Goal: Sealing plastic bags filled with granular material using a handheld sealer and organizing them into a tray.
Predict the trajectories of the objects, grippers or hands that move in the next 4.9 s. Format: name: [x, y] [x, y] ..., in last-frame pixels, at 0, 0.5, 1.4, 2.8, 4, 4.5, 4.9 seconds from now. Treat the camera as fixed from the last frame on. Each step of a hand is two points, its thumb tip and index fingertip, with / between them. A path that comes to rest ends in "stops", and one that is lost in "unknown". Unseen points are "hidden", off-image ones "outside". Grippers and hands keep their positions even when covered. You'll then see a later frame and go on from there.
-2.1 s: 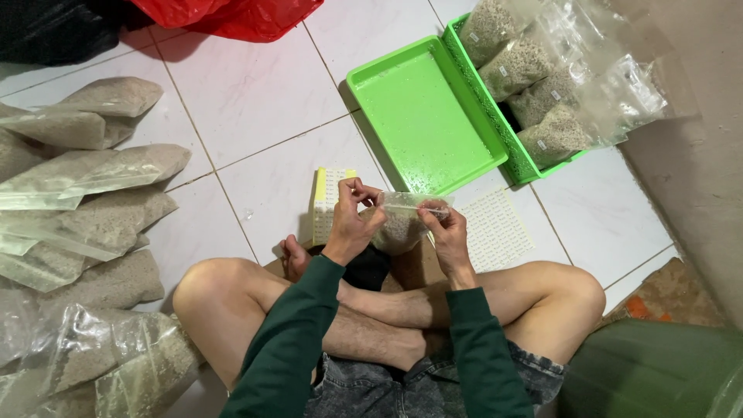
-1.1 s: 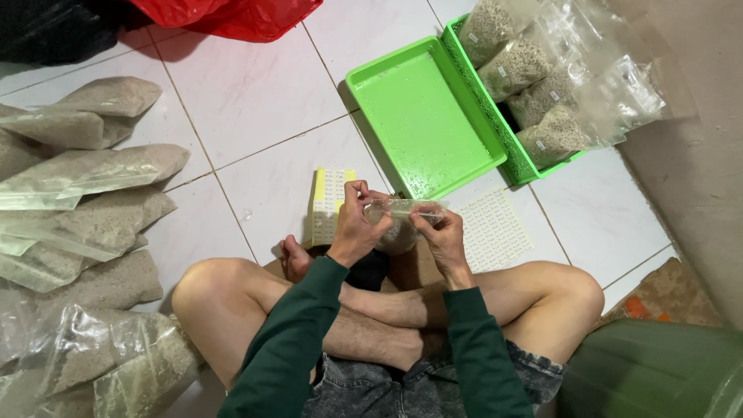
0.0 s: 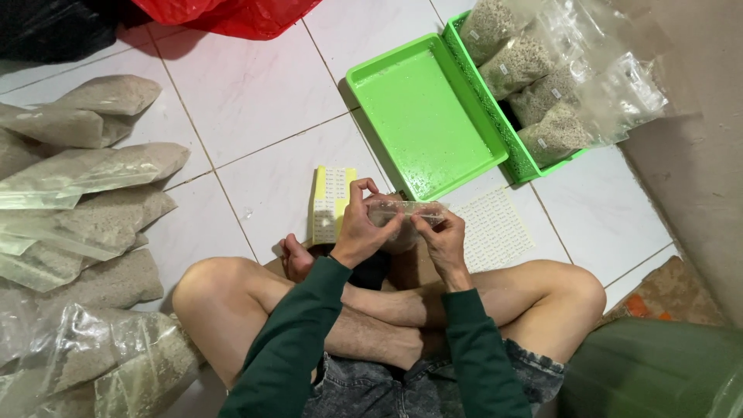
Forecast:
clear zip bag of granules: [402, 226] [401, 227] [402, 226] [381, 217] [369, 196] [379, 248] [375, 246]
black cloth: [370, 272] [370, 272] [370, 272] [370, 272] [449, 236] [365, 195] [370, 181]
left hand: [401, 217]/[376, 194] [398, 214]/[373, 191] [390, 210]/[367, 187] [392, 265]/[395, 209] [354, 185]/[350, 171] [364, 203]/[361, 184] [369, 203]/[376, 191]
right hand: [411, 217]/[414, 215] [419, 216]/[422, 213] [428, 213]/[431, 210] [418, 204]/[420, 202] [444, 260]/[455, 237] [362, 208]/[356, 176] [382, 179]/[362, 164]

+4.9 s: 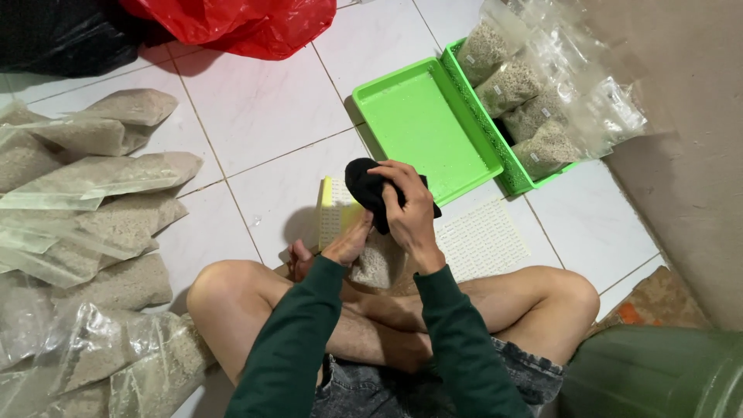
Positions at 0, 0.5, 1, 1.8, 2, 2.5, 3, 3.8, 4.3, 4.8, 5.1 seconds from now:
clear zip bag of granules: [376, 255] [382, 251] [387, 240] [360, 183] [348, 195] [355, 203] [367, 205] [396, 244] [383, 239] [386, 232] [390, 231]
black cloth: [374, 189] [387, 187] [421, 194] [363, 227] [354, 250] [388, 263] [410, 254] [426, 188] [419, 219] [422, 227] [411, 231]
left hand: [370, 213]/[377, 202] [389, 232]/[380, 197] [392, 228]/[388, 190] [337, 189]/[354, 170] [314, 185]/[327, 157] [342, 204]/[337, 177] [345, 203]/[363, 186] [400, 245]/[393, 211] [380, 221]/[382, 187] [368, 217]/[373, 196] [358, 220]/[375, 188]
right hand: [385, 187]/[367, 173] [390, 180]/[388, 169] [429, 195]/[429, 183] [354, 232]/[349, 213] [341, 274]/[342, 255] [379, 268]/[383, 262] [411, 246]/[420, 252] [425, 185]/[427, 167] [424, 228]/[425, 214] [429, 231]/[418, 210] [367, 265]/[435, 196]

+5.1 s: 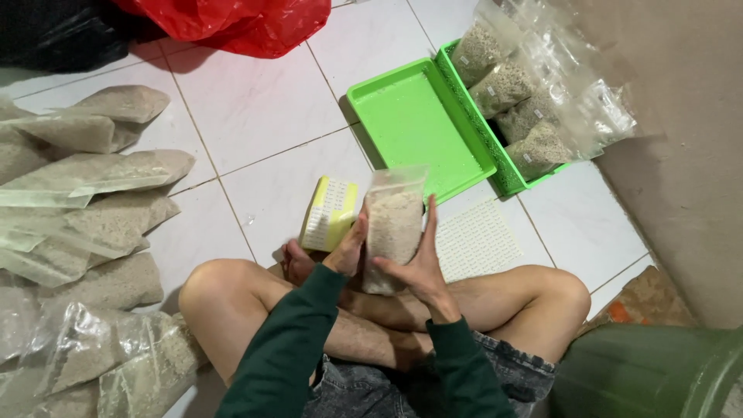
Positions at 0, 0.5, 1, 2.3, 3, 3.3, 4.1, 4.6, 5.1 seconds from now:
clear zip bag of granules: [392, 228] [442, 222] [415, 210] [449, 253] [445, 255] [433, 263] [494, 219] [472, 234] [490, 230]
black cloth: [414, 228] [397, 234] [449, 228] [432, 200] [415, 225] [415, 208] [434, 246] [427, 245] [387, 281]
left hand: [361, 217]/[378, 185] [408, 232]/[410, 203] [443, 256]/[462, 231] [455, 228]/[459, 182] [388, 180]/[392, 187] [417, 169]/[402, 170] [475, 264]/[463, 245] [433, 206]/[435, 211] [398, 246]/[399, 246]
right hand: [370, 262]/[438, 192] [477, 236]/[436, 216] [448, 246]/[419, 234] [445, 266]/[438, 232] [441, 266]/[441, 218] [433, 278]/[431, 219] [498, 228]/[515, 213] [483, 253]/[482, 220] [497, 248]/[507, 209]

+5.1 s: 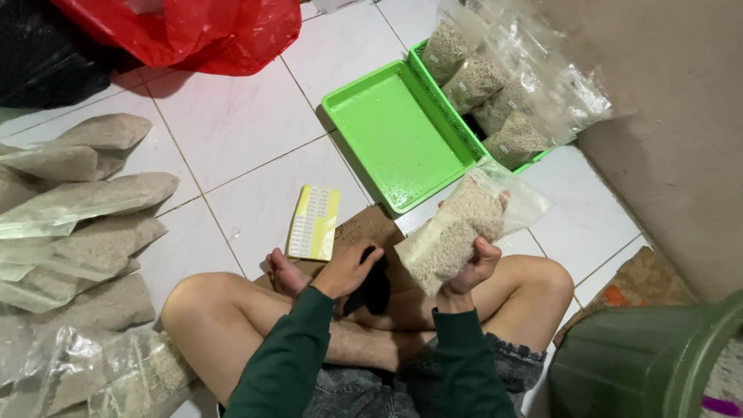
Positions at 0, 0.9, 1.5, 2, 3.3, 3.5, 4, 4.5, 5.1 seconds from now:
clear zip bag of granules: [462, 228] [400, 210] [389, 205] [392, 211] [389, 198] stops
black cloth: [370, 287] [372, 280] [369, 282] [373, 281] [424, 214] [402, 193] [394, 245] [355, 279] [353, 284]
left hand: [378, 251]/[380, 252] [373, 237]/[369, 223] [347, 282]/[346, 278] [366, 285]/[360, 262] [364, 223]/[351, 204] [376, 253]/[376, 204] [363, 258]/[377, 206] [343, 243]/[353, 205] [306, 223]/[299, 229]
right hand: [472, 244]/[481, 205] [386, 214]/[430, 185] [370, 211]/[414, 187] [373, 221]/[423, 191] [425, 219]/[432, 205] [401, 222]/[387, 191] [383, 277]/[378, 253] [353, 305]/[346, 281] [366, 276]/[361, 263]

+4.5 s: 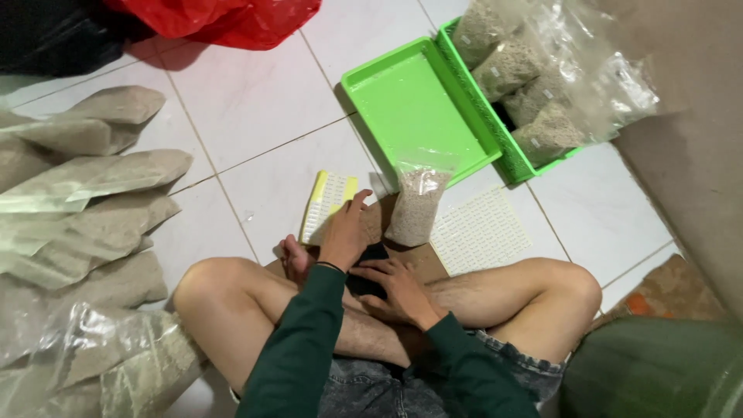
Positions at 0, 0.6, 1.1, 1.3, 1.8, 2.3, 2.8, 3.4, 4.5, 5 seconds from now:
yellow label sheet: [326, 206] [333, 220] [368, 218] [378, 212] [379, 205] [377, 201] [376, 202] [373, 204] [340, 209] [340, 209]
small white sticker label: hidden hidden hidden hidden hidden hidden hidden [360, 200] [384, 210] [399, 224]
left hand: [355, 231]/[368, 192] [318, 208]/[310, 213] [350, 207]/[355, 204] [352, 205]/[346, 189] [384, 212]/[382, 208] [381, 210]/[378, 210] [375, 205]/[374, 207] [358, 199]/[357, 199] [384, 220]/[384, 215] [375, 212]/[382, 207]
right hand: [363, 296]/[358, 271] [379, 268]/[374, 254] [388, 219]/[389, 210] [394, 213]/[394, 205] [394, 214]/[391, 208] [391, 220]/[386, 213] [392, 219]/[388, 214] [395, 213]/[391, 206] [394, 217]/[389, 216] [405, 223]/[401, 227]

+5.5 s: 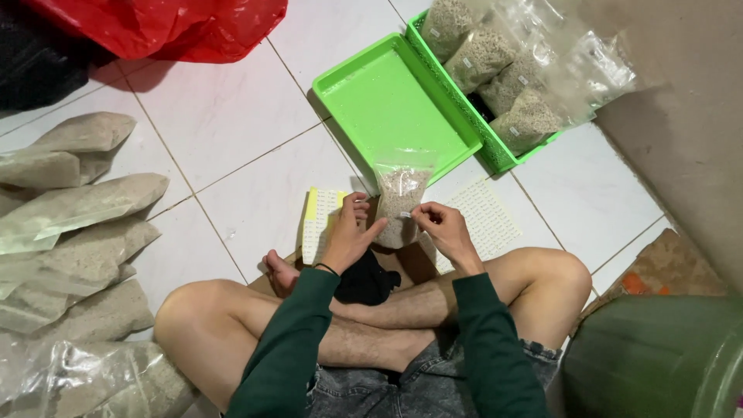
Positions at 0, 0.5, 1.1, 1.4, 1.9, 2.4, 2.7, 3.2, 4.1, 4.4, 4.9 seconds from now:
clear zip bag of granules: [399, 197] [399, 197] [399, 197] [403, 192] [401, 192] [396, 195] [394, 195] [407, 193] [514, 61] [522, 54] [515, 50]
left hand: [385, 218]/[363, 198] [400, 207]/[368, 183] [401, 205]/[370, 183] [399, 203]/[369, 183] [396, 202]/[369, 184] [395, 200]/[365, 186] [388, 202]/[367, 193] [386, 205]/[358, 180] [378, 213]/[375, 195] [403, 197]/[401, 178] [491, 111]/[478, 48]
right hand: [413, 215]/[412, 218] [412, 210]/[413, 213] [408, 206]/[440, 189] [407, 206]/[439, 189] [401, 205]/[434, 186] [418, 203]/[423, 195] [403, 206]/[418, 195] [390, 222]/[412, 194] [494, 88]/[523, 87] [498, 88]/[531, 68] [534, 97]/[567, 76]

